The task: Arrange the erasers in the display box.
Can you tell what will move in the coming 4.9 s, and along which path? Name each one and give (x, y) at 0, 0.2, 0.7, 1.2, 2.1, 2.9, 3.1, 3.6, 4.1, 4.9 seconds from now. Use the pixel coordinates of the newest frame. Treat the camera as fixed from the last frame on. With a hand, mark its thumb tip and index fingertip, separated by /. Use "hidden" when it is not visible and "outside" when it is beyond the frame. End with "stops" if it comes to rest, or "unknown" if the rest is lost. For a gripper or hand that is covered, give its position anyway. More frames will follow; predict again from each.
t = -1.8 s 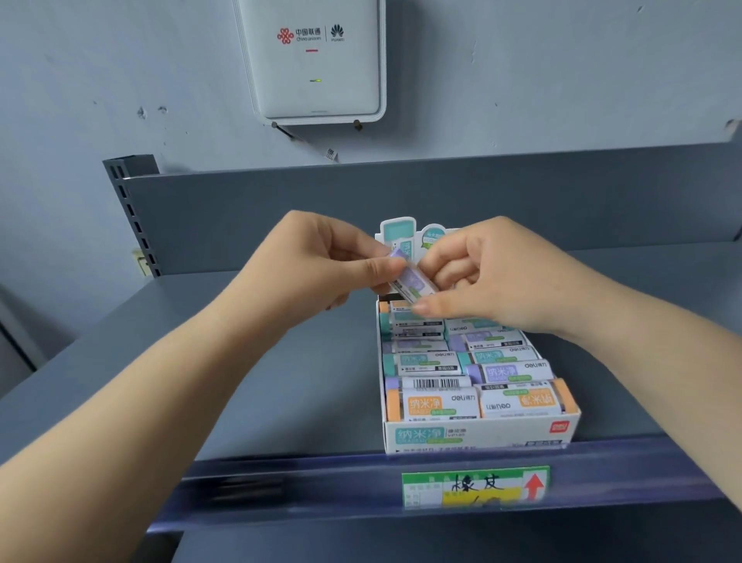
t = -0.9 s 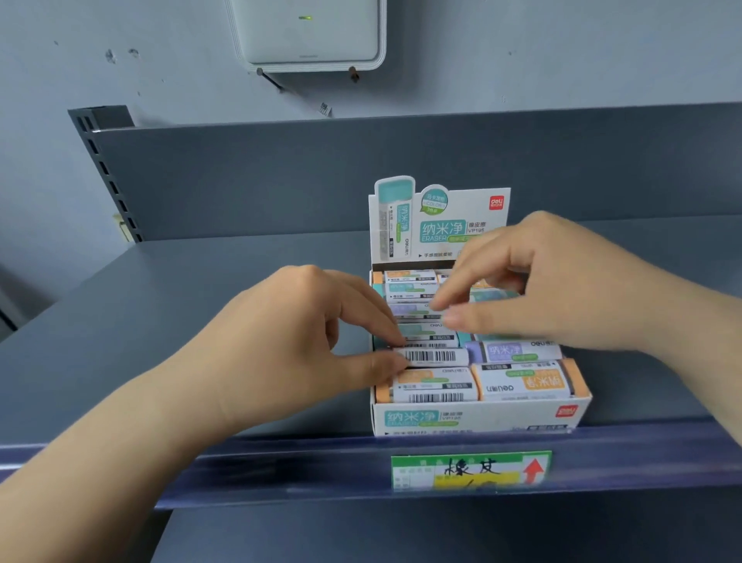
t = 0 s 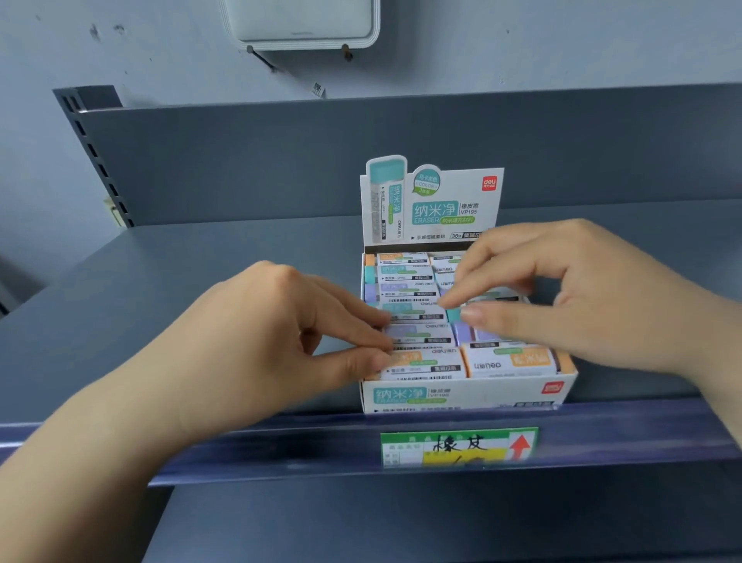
orange eraser in white sleeve: (516, 361) (516, 361) (516, 361) (519, 358) (579, 253) (536, 345) (530, 353) (510, 360) stops
purple eraser in white sleeve: (489, 335) (489, 335) (489, 335) (489, 335) (504, 334) (445, 288) (447, 290) (443, 296) (458, 295) (498, 332)
left hand: (403, 381)/(431, 334) (409, 372)/(433, 327) (490, 369)/(506, 300) (513, 370)/(502, 336) (518, 349)/(505, 322) (446, 298)/(437, 298) (449, 298)/(442, 294) (444, 298)/(437, 297) (494, 293)/(466, 283) (477, 334)/(496, 321)
right hand: (467, 323)/(429, 329) (527, 309)/(484, 303) (504, 357)/(497, 352) (509, 381)/(488, 353) (550, 261)/(549, 207) (515, 359)/(521, 321) (517, 380)/(519, 364) (506, 372)/(488, 367) (525, 360)/(507, 357) (519, 323)/(496, 334)

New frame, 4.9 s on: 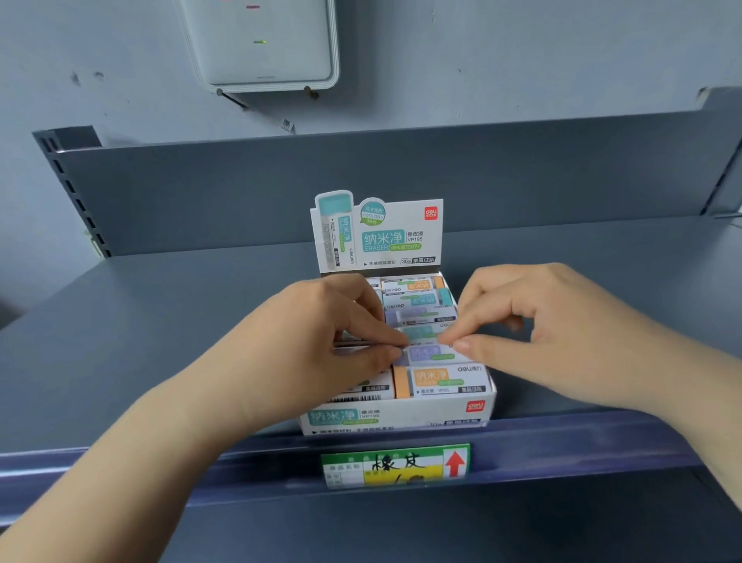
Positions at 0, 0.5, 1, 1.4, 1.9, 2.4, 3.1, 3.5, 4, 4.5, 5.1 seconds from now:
teal eraser in white sleeve: (416, 300) (416, 300) (416, 300) (416, 300) (417, 292) (426, 267) (422, 253) (414, 291) stops
left hand: (409, 356)/(428, 343) (432, 377)/(443, 376) (427, 382)/(432, 370) (424, 367)/(427, 341) (405, 296)/(425, 273) (427, 279)/(427, 271) (386, 259)/(392, 259) (367, 296)/(382, 289) (398, 289)/(412, 283) (389, 277)/(406, 274) (400, 279)/(403, 274)
right hand: (446, 345)/(427, 355) (448, 377)/(440, 373) (446, 371)/(434, 364) (438, 287)/(422, 272) (427, 293)/(424, 288) (432, 265)/(445, 254) (437, 250)/(432, 247) (424, 282)/(420, 288) (426, 281)/(415, 285) (430, 271)/(427, 272) (441, 276)/(433, 280)

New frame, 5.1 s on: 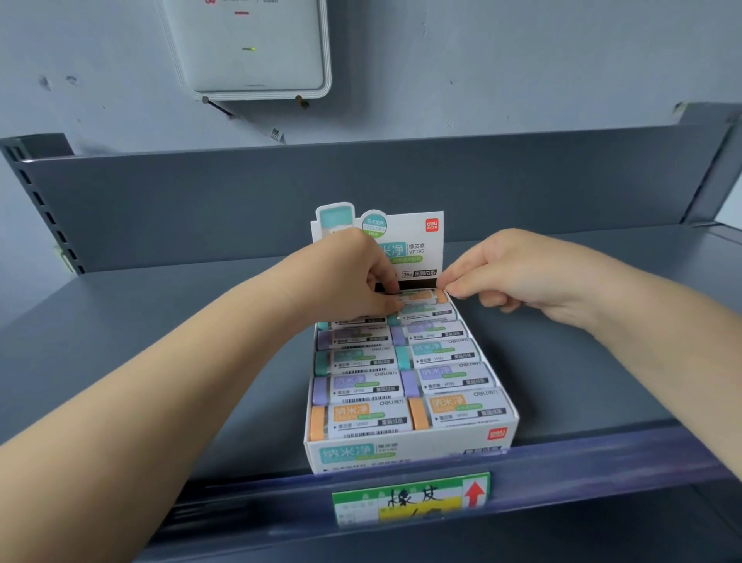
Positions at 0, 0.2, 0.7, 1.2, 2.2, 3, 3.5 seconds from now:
orange eraser in white sleeve: (421, 298) (421, 298) (420, 298) (413, 279) (396, 232) (413, 294) (415, 296)
left hand: (403, 295)/(405, 290) (400, 298)/(399, 294) (405, 292)/(402, 288) (398, 268)/(394, 280) (408, 238)/(398, 258) (334, 300)/(342, 294) (345, 343)/(354, 333)
right hand: (445, 291)/(436, 296) (442, 297)/(431, 294) (435, 293)/(419, 291) (429, 266)/(426, 268) (418, 235)/(423, 235) (426, 282)/(419, 288) (420, 326)/(405, 321)

